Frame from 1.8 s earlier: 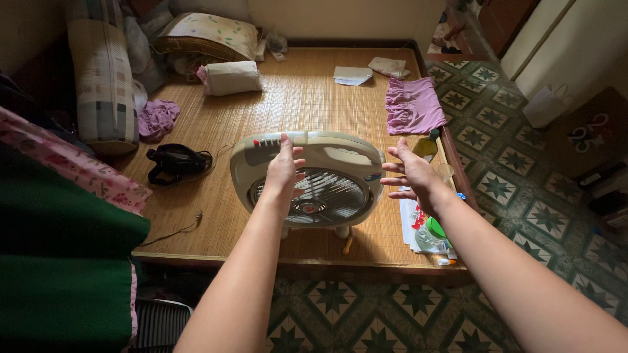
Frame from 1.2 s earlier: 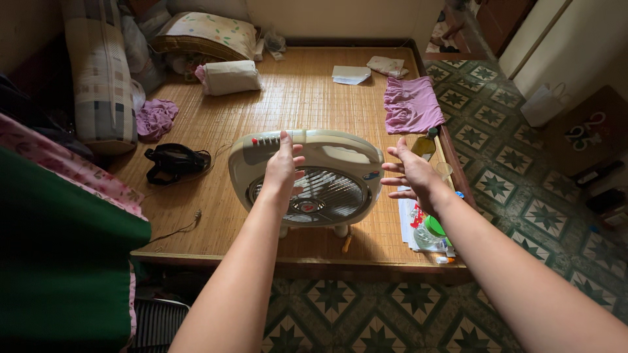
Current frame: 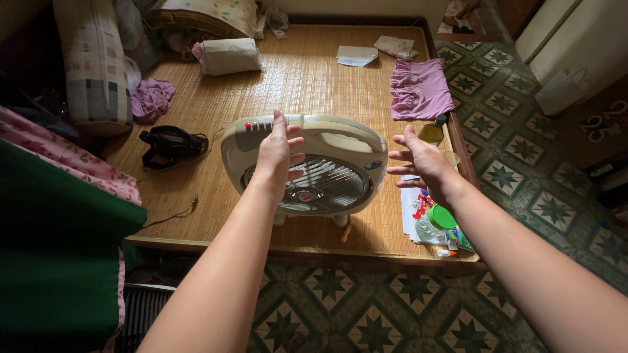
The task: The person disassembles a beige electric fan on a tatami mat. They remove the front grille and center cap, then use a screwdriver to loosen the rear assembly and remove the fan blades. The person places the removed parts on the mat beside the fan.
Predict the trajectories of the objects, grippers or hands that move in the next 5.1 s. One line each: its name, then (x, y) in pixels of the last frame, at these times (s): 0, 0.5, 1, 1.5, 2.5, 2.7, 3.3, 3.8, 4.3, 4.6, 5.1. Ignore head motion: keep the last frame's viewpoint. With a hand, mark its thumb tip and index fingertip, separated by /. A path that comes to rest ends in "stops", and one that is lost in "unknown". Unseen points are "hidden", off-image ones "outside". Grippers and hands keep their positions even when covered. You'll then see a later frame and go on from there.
left hand: (277, 112)/(300, 129) (277, 112)/(299, 129) (272, 109)/(296, 126) (266, 95)/(290, 112) (236, 79)/(259, 97) (241, 74)/(252, 90) (288, 85)/(273, 92) (313, 104)/(294, 102) (315, 135)/(301, 119) (314, 134)/(302, 123) (285, 158)/(287, 119)
right hand: (409, 128)/(395, 140) (409, 127)/(395, 139) (413, 122)/(398, 134) (414, 108)/(399, 120) (390, 98)/(387, 110) (375, 103)/(377, 102) (352, 115)/(367, 89) (342, 136)/(350, 110) (342, 153)/(346, 127) stops

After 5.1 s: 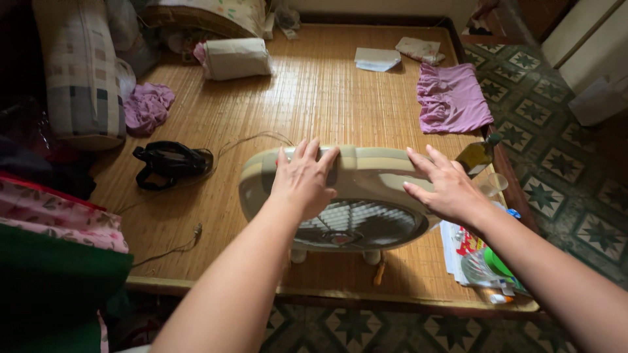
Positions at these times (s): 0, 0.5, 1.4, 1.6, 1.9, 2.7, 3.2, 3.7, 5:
beige electric box fan: (339, 199) (339, 199) (352, 196) (352, 188) (355, 182) (352, 180) (352, 181) (351, 184) (344, 168)
left hand: (333, 194)/(336, 145) (313, 188)/(309, 131) (301, 199)/(294, 145) (304, 196)/(292, 147) (311, 194)/(291, 148) (274, 199)/(272, 148) (279, 207)/(275, 150) (277, 210)/(272, 157) (267, 216)/(248, 199)
right hand: (406, 187)/(408, 148) (411, 183)/(414, 145) (431, 178)/(410, 138) (432, 166)/(410, 128) (427, 152)/(409, 118) (419, 146)/(411, 111) (414, 147)/(404, 111) (415, 153)/(409, 120) (429, 188)/(427, 173)

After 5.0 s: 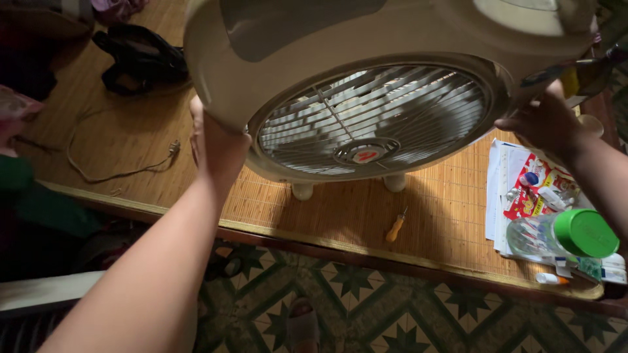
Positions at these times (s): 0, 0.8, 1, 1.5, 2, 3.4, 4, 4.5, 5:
beige electric box fan: (373, 74) (372, 73) (370, 73) (366, 77) (358, 75) (360, 76) (370, 53) stops
round slatted front grille: (371, 122) (371, 122) (371, 122) (371, 122) (371, 122) (330, 140) (307, 136) (343, 118) (356, 104)
round center cap with red logo: (365, 155) (365, 155) (365, 155) (348, 160) (345, 162) (352, 160) (353, 156) (354, 154) (360, 140)
left hand: (243, 127)/(214, 94) (249, 132)/(222, 109) (250, 128)/(220, 109) (252, 136)/(216, 105) (248, 134)/(215, 102) (246, 138)/(207, 107) (291, 120)/(271, 141) (300, 135)/(284, 121) (282, 140)/(285, 124)
right hand: (499, 124)/(502, 99) (462, 142)/(469, 138) (415, 140)/(399, 163) (382, 164)/(361, 159) (382, 142)/(367, 152) (370, 142)/(369, 149) (386, 145)/(376, 145) (381, 139)/(364, 153) (380, 126)/(365, 134)

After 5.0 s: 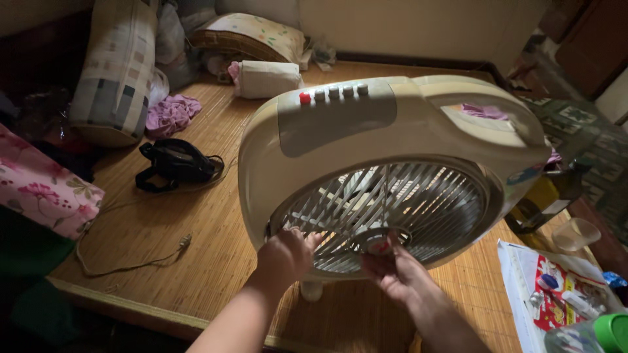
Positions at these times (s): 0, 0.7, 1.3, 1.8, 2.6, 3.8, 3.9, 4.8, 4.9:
round slatted front grille: (383, 219) (380, 219) (383, 218) (381, 217) (378, 210) (380, 203) stops
round center cap with red logo: (380, 245) (379, 243) (385, 238) (385, 240) (406, 253) (463, 311) (465, 318) (460, 328) (458, 327)
left hand: (306, 246)/(307, 232) (312, 234)/(316, 225) (308, 236)/(324, 222) (306, 234)/(323, 221) (315, 223)/(297, 223) (310, 222)/(308, 206) (309, 223)/(307, 205) (311, 222)/(310, 201) (312, 220)/(311, 200)
right hand: (392, 232)/(379, 240) (384, 238)/(376, 239) (374, 236)/(376, 245) (368, 245)/(381, 266) (422, 243)/(405, 245) (477, 318)/(465, 309) (474, 325)/(468, 319) (464, 338)/(459, 333) (464, 341)/(460, 338)

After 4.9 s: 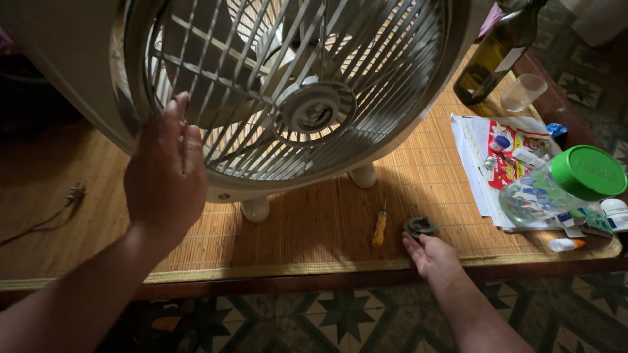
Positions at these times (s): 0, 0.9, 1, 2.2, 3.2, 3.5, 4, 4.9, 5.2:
round slatted front grille: (298, 76) (300, 78) (294, 74) (306, 80) (307, 87) (311, 89) (311, 92) stops
left hand: (193, 129)/(184, 95) (193, 137)/(182, 105) (191, 138)/(178, 108) (202, 113)/(192, 121) (221, 133)/(198, 118) (226, 129)/(203, 110) (238, 133)/(200, 117) (257, 142)/(197, 140) (246, 174)/(204, 134)
right hand: (424, 238)/(420, 236) (429, 232)/(423, 235) (432, 224)/(429, 230) (405, 87)/(376, 118) (375, 85)/(384, 105) (372, 87)/(390, 105) (370, 89)/(405, 105) (363, 82)/(415, 95) (368, 91)/(407, 103)

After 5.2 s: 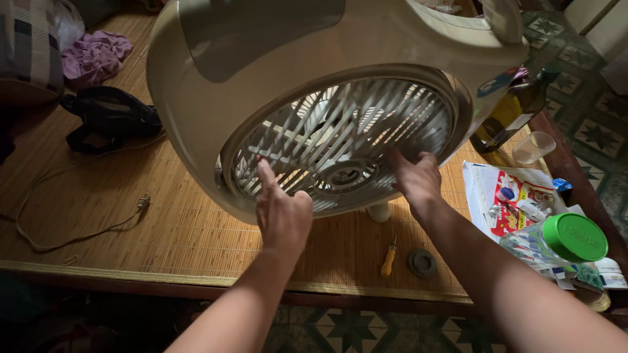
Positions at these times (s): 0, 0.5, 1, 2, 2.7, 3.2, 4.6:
round slatted front grille: (341, 147) (342, 146) (340, 151) (342, 149) (343, 154) (340, 153) (355, 171)
left hand: (288, 202)/(260, 168) (288, 202)/(276, 158) (249, 189)/(261, 197) (251, 167)/(262, 173) (259, 167)/(264, 176) (256, 168)/(266, 179) (268, 173)/(278, 191)
right hand: (387, 148)/(418, 157) (393, 154)/(392, 171) (403, 156)/(405, 158) (391, 148)/(381, 168) (393, 151)/(378, 166) (388, 150)/(374, 160) (410, 174)/(397, 188)

